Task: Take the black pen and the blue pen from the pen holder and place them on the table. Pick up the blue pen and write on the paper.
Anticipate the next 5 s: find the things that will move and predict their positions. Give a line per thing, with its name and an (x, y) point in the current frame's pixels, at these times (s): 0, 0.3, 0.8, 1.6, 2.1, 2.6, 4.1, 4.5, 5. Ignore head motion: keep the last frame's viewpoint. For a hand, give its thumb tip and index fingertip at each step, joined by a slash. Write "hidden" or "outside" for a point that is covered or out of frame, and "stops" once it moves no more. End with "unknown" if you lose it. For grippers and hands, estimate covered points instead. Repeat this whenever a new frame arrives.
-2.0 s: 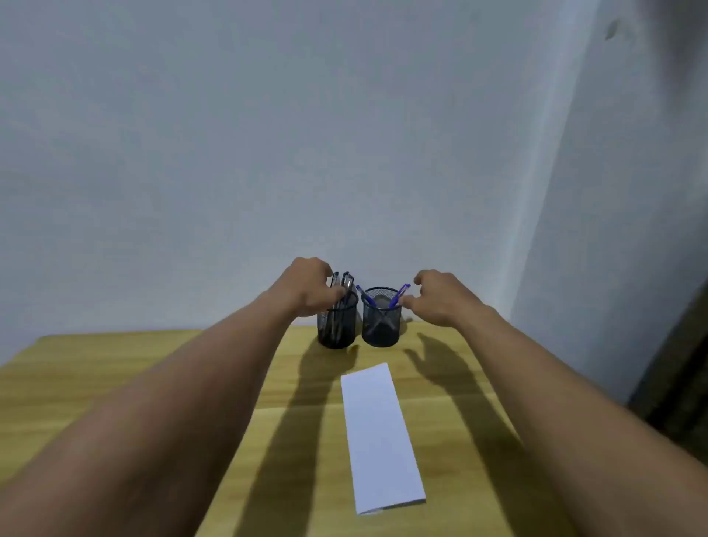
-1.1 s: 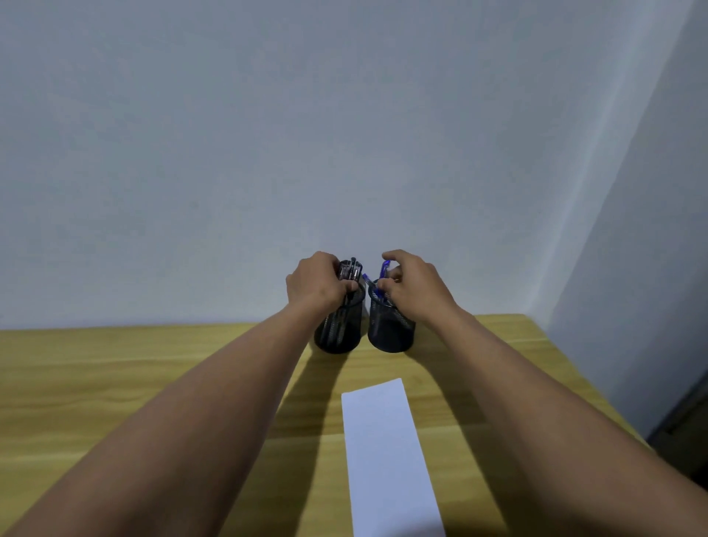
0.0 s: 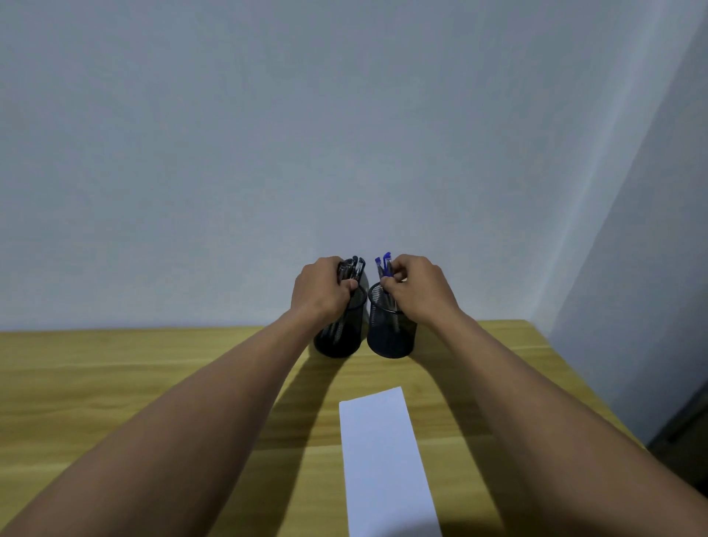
blue pen with clear barrel: (388, 277) (392, 274) (426, 253) (421, 368) (420, 381) (438, 383) (421, 352) (410, 361) (417, 365)
blue pen with clear barrel: (383, 279) (386, 277) (418, 258) (420, 361) (419, 366) (426, 368) stops
bunch of black pens: (346, 290) (344, 274) (340, 242) (349, 367) (345, 373) (319, 389) stops
blue pen cap: hidden hidden hidden hidden (385, 379) hidden (349, 368) (339, 381) (323, 378)
left hand: (353, 280)/(344, 284) (353, 260)/(348, 258) (358, 230)/(361, 222) (346, 364)/(352, 363) (357, 371)/(353, 353) (399, 373)/(405, 371) (342, 363)/(346, 355) (333, 379)/(335, 373) (311, 381)/(314, 380)
right hand: (386, 278)/(386, 278) (386, 265)/(385, 262) (413, 235)/(405, 229) (417, 367)/(406, 364) (429, 357)/(412, 348) (445, 378)/(434, 374) (381, 351)/(379, 356) (372, 361)/(369, 364) (387, 361)/(386, 364)

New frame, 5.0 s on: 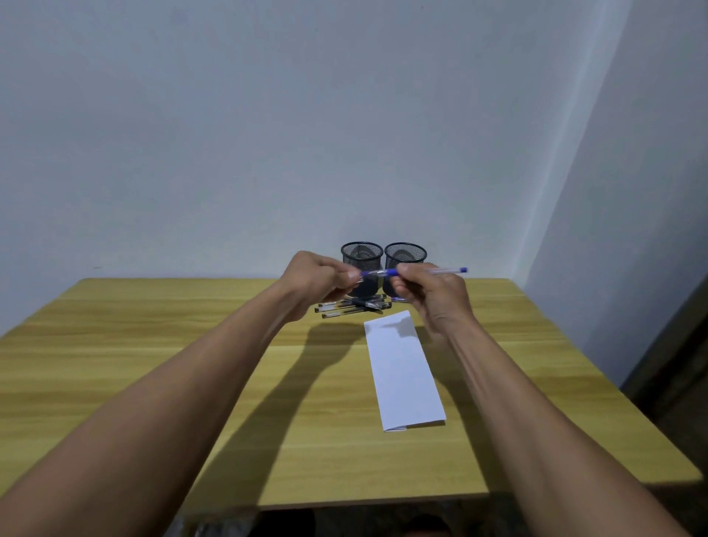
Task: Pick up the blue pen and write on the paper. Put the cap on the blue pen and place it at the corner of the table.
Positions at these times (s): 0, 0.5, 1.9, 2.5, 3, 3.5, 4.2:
blue pen with clear barrel: (418, 271) (412, 293) (404, 320) (409, 324) (412, 321) (419, 313) (424, 295)
blue pen cap: (361, 276) (352, 324) (350, 321) (350, 321) (350, 321) (350, 321) (357, 306)
left hand: (352, 282)/(353, 282) (347, 329)/(350, 325) (377, 361)/(356, 337) (378, 360)/(356, 337) (378, 360)/(356, 337) (364, 333)/(347, 330) (349, 314)/(350, 308)
right hand: (400, 269)/(399, 271) (388, 296)/(385, 298) (384, 322)/(384, 326) (387, 328)/(388, 331) (392, 329)/(392, 332) (398, 315)/(397, 322) (406, 291)/(405, 293)

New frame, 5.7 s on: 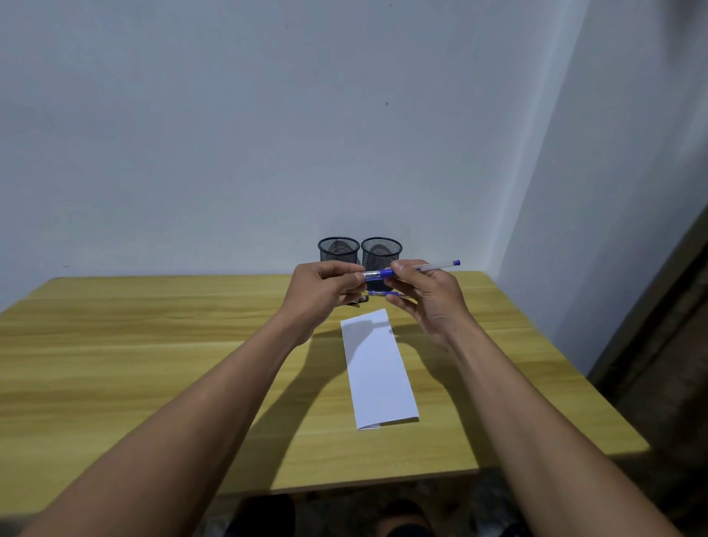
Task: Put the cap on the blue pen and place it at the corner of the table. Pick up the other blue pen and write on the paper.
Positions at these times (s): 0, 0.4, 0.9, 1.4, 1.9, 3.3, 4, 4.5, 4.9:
blue pen with clear barrel: (408, 270) (405, 272) (404, 277) (489, 286) (497, 302) hidden (491, 309) stops
blue pen with clear barrel: (397, 293) (397, 293) (397, 293) (397, 293) (397, 293) (424, 281) (401, 268) (377, 278) (375, 281)
blue pen cap: (368, 276) (367, 273) (369, 271) (460, 271) (476, 288) hidden (471, 292) stops
blue pen cap: (376, 293) (376, 293) (376, 293) (376, 293) (376, 293) hidden (362, 272) (342, 282) (340, 286)
left hand: (359, 278)/(362, 274) (359, 277)/(360, 271) (360, 273)/(360, 269) (466, 306)/(447, 287) (493, 337)/(468, 326) (396, 281)/(400, 281) (360, 278)/(360, 268) (333, 282)/(336, 282) (330, 286)/(333, 286)
right hand: (392, 264)/(393, 265) (385, 267)/(385, 269) (406, 280)/(405, 276) (490, 288)/(488, 290) (497, 303)/(496, 307) (438, 281)/(434, 282) (375, 266)/(374, 268) (350, 279)/(348, 281) (354, 280)/(352, 283)

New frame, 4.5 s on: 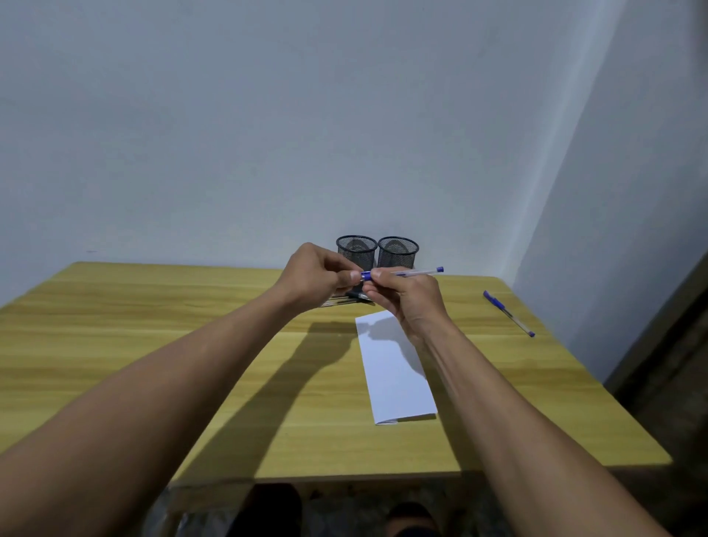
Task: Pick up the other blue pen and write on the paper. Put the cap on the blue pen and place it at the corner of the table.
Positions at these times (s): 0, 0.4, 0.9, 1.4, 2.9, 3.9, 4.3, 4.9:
blue pen with clear barrel: (398, 273) (396, 277) (397, 303) (399, 319) (399, 325) (406, 315) (418, 302) (429, 285)
blue pen cap: (362, 277) (360, 281) (338, 317) (350, 319) (346, 321) (346, 321) (349, 320) (379, 291)
left hand: (354, 276)/(357, 276) (351, 280)/(354, 280) (335, 320)/(335, 314) (368, 339)/(354, 335) (372, 360)/(350, 336) (363, 337)/(349, 345) (342, 316)/(337, 318) (368, 292)/(372, 286)
right hand: (371, 274)/(369, 275) (374, 275)/(372, 278) (377, 310)/(374, 314) (379, 321)/(375, 328) (376, 330)/(379, 335) (384, 315)/(382, 323) (399, 298)/(392, 306) (405, 282)/(405, 283)

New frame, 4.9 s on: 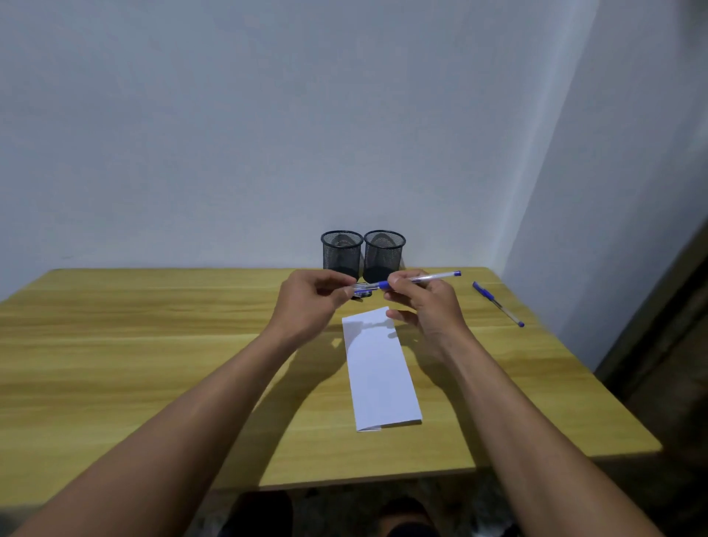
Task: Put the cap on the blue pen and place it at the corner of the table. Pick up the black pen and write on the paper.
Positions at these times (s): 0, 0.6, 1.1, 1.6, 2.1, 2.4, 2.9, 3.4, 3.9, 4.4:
blue pen with clear barrel: (414, 280) (416, 277) (417, 277) (506, 286) (515, 302) stops
black pen with white label: hidden hidden hidden hidden hidden hidden hidden (341, 288) (329, 287) (331, 260)
blue pen cap: (363, 288) (377, 280) (380, 276) (473, 268) (494, 284) stops
left hand: (351, 289)/(356, 284) (368, 283)/(370, 275) (372, 280)/(374, 275) (459, 292)/(439, 281) (497, 323)/(475, 304) (498, 325)/(476, 303) (451, 300)/(441, 276) (323, 287)/(325, 280) (305, 291)/(313, 282) (319, 249)/(330, 241)
right hand: (389, 278)/(389, 279) (392, 273)/(392, 274) (420, 281)/(420, 275) (510, 291)/(507, 293) (521, 300)/(516, 308) (519, 301)/(518, 306) (483, 286)/(483, 284) (365, 283)/(364, 279) (355, 288)/(349, 289) (348, 275)/(347, 276)

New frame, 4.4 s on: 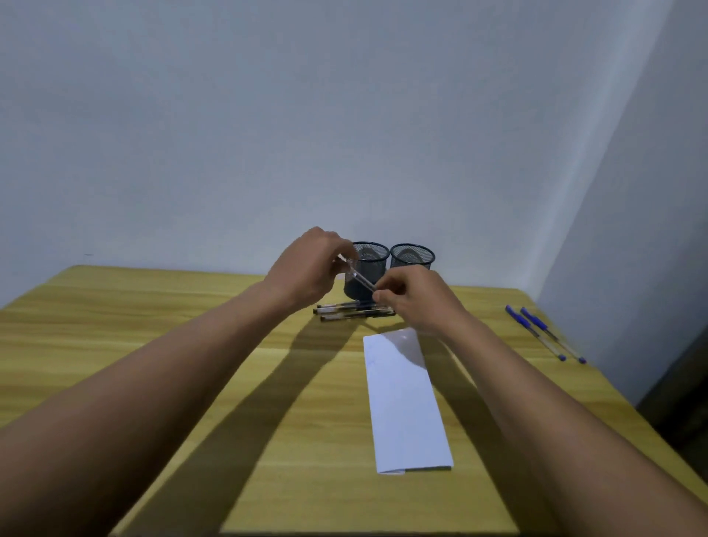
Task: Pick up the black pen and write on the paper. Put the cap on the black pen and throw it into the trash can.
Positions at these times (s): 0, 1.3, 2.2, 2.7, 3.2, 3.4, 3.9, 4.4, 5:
black pen with white label: (357, 275) (444, 289) (417, 347) (415, 351) (418, 352) (419, 352) (422, 344) (443, 324) (454, 304)
black pen cap: hidden (333, 304) (353, 342) (353, 342) (353, 342) (353, 342) (353, 342) (354, 339) (401, 306)
left hand: (344, 262)/(357, 254) (328, 303)/(333, 303) (379, 397)/(366, 376) (382, 399)/(363, 365) (380, 399)/(362, 366) (380, 399)/(362, 366) (382, 399)/(363, 366) (346, 331)/(342, 335) (389, 303)/(393, 302)
right hand: (375, 292)/(373, 293) (415, 287)/(414, 291) (390, 352)/(393, 364) (386, 356)/(393, 367) (390, 359)/(397, 368) (392, 359)/(399, 368) (395, 350)/(398, 359) (417, 321)/(412, 329) (428, 299)/(427, 302)

